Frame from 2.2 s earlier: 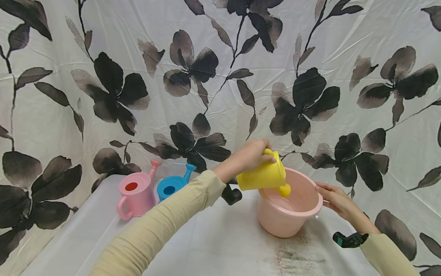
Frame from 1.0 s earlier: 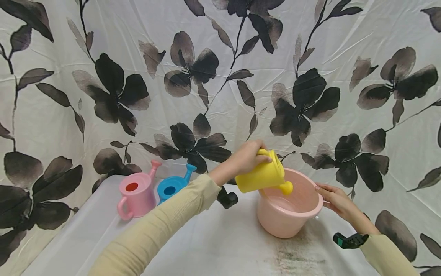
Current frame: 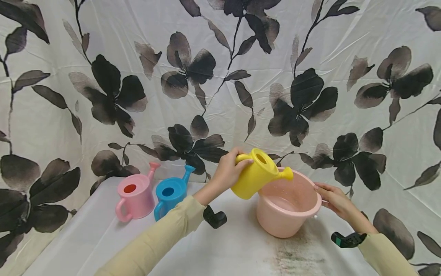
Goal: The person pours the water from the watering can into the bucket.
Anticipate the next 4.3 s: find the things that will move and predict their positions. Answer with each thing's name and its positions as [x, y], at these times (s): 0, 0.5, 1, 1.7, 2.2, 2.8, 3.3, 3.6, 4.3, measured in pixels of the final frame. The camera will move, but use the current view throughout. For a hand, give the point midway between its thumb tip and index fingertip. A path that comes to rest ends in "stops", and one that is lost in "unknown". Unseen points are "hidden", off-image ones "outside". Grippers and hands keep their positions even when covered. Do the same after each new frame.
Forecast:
yellow watering can: [254, 175] [250, 177] [250, 177] [247, 178] [232, 187] [216, 194] [211, 195] stops
left hand: [242, 159] [235, 162] [234, 162] [229, 166] [212, 180] [197, 191] [195, 192] [197, 192] [197, 198]

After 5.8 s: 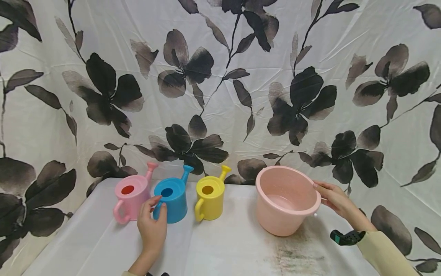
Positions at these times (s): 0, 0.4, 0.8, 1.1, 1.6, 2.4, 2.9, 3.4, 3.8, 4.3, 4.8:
blue watering can: [171, 200] [171, 200] [171, 201] [171, 201] [170, 196] [167, 199] [165, 195] [171, 187] [182, 184] [196, 185] [218, 188]
left hand: [157, 199] [154, 201] [154, 204] [154, 203] [154, 196] [149, 196] [145, 192] [150, 184] [160, 180] [174, 178] [197, 180]
right hand: [304, 182] [304, 182] [305, 183] [305, 183] [304, 183] [306, 188] [307, 191] [306, 187] stops

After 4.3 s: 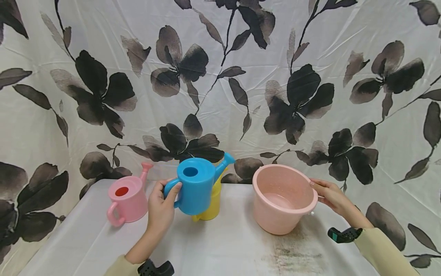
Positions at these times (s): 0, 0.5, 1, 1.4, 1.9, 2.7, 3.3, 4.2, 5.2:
blue watering can: [196, 186] [218, 188] [232, 189] [235, 189] [235, 188] [235, 186] [235, 183] [236, 180] [239, 178]
left hand: [172, 181] [196, 181] [213, 178] [217, 177] [218, 175] [220, 172] [222, 167] [224, 162] [230, 159]

